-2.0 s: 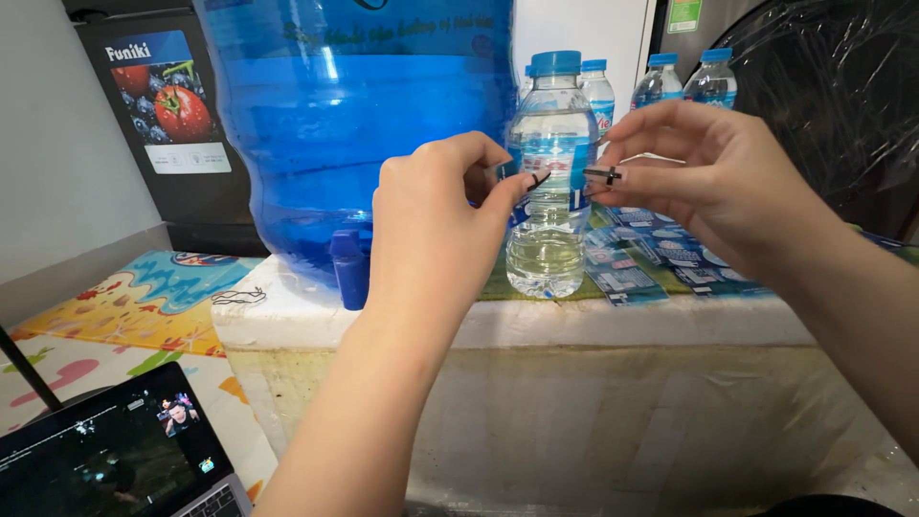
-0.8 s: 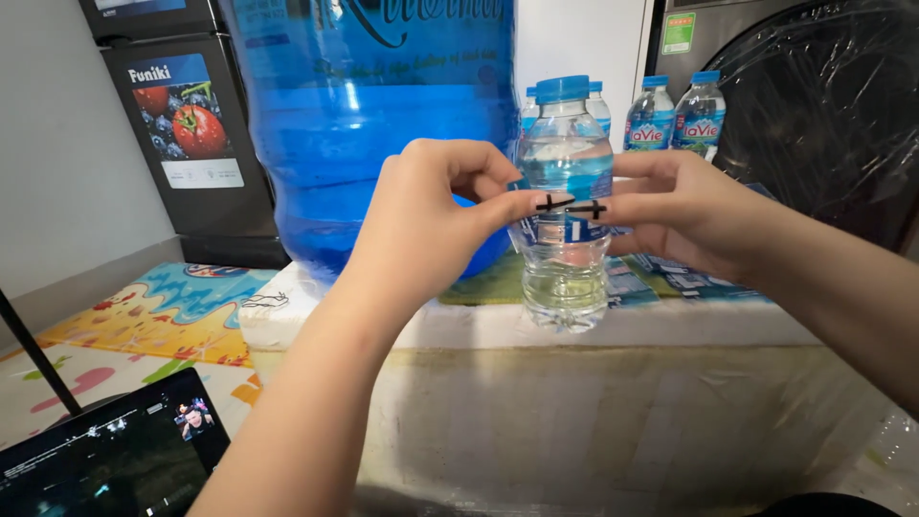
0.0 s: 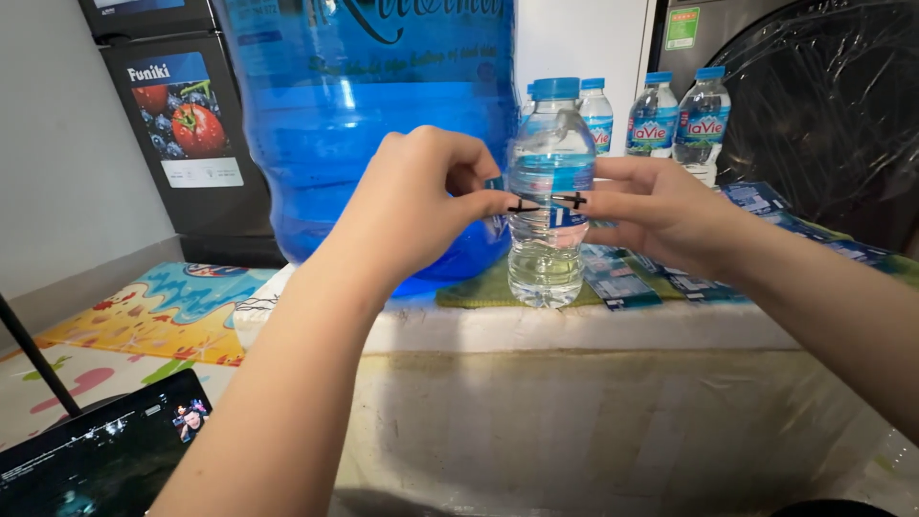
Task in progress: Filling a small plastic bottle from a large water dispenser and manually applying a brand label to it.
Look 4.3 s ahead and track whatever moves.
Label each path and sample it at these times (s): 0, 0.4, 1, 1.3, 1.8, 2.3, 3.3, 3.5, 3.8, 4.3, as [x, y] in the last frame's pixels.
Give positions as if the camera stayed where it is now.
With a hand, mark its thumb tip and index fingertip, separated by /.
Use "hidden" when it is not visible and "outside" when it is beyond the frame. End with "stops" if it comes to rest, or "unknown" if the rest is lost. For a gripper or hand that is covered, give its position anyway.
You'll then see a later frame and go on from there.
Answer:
small filled water bottle with blue cap: [550, 195] [551, 197] [551, 193] [551, 190] [551, 191] [552, 191] [589, 236] [607, 286] [585, 283] [557, 271]
blue LaVie label: [551, 190] [555, 191] [559, 183] [559, 179] [564, 179] [570, 180] [585, 212] [600, 259] [582, 254] [554, 238]
left hand: [503, 206]/[488, 197] [535, 196]/[514, 211] [546, 192]/[528, 199] [548, 185]/[525, 193] [564, 180]/[531, 192] [546, 180]/[547, 183] [577, 203]/[550, 189] [591, 233]/[600, 230] [579, 224]/[586, 230] [563, 221]/[555, 198]
right hand: [590, 206]/[568, 190] [590, 211]/[561, 181] [582, 224]/[578, 121] [580, 224]/[576, 118] [579, 228]/[574, 116] [576, 238]/[573, 119] [643, 265]/[624, 132] [659, 305]/[637, 178] [635, 305]/[595, 244] [593, 290]/[555, 294]

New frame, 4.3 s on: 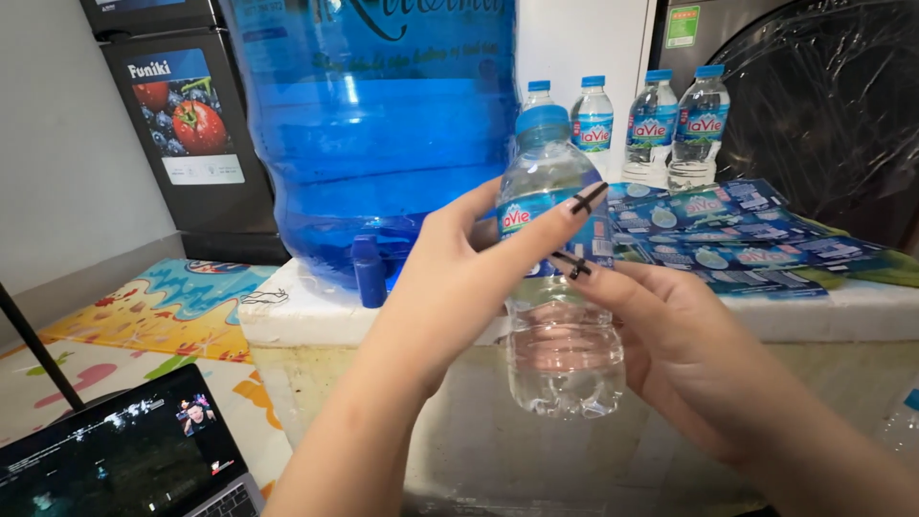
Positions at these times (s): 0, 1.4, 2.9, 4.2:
small filled water bottle with blue cap: [557, 264] [567, 260] [659, 257] [883, 108]
blue LaVie label: [554, 233] [564, 231] [659, 213] [889, 84]
left hand: [563, 215]/[555, 195] [560, 168]/[577, 187] [716, 140]/[692, 156] outside
right hand: [591, 282]/[555, 287] [604, 221]/[541, 263] [699, 255]/[649, 268] outside/[877, 121]

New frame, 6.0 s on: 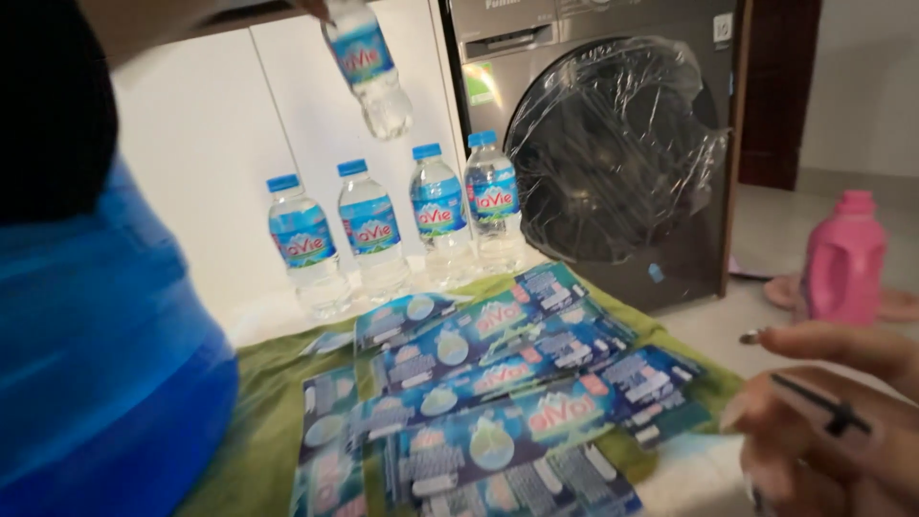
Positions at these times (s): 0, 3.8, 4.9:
right hand: [813, 401]/[775, 331] [534, 364]/[464, 304] unknown

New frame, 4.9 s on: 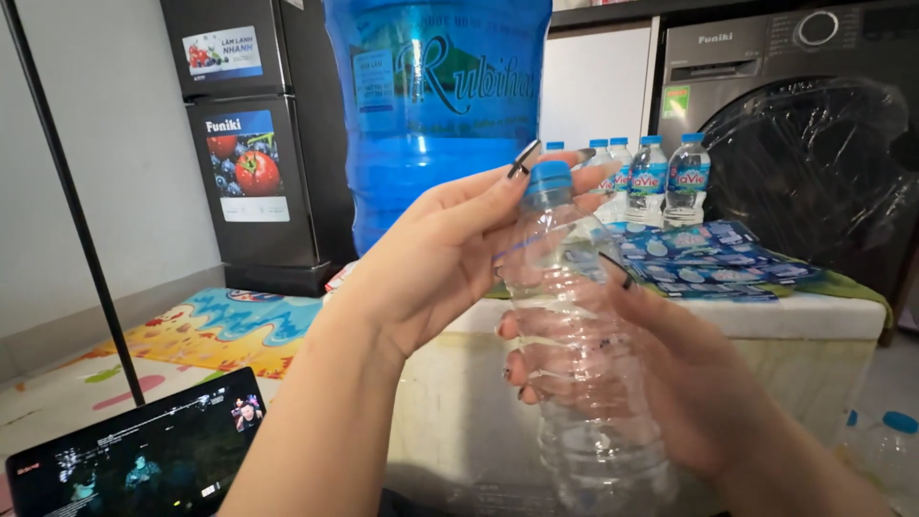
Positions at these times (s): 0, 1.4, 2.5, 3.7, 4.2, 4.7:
clear unlabeled plastic bottle: [582, 345] [648, 372] [473, 380] [440, 365] stops
blue bottle cap: [547, 178] [559, 262] [543, 278] stops
left hand: [512, 185]/[565, 169] [561, 271]/[554, 259] [412, 230]/[415, 219] [435, 238]/[446, 242] [440, 235]/[447, 236] [436, 232]/[442, 232]
right hand: [623, 290]/[527, 301] [644, 372]/[626, 310] [474, 372]/[468, 334] [447, 354]/[457, 332] [426, 343]/[456, 326] [426, 341]/[454, 326]

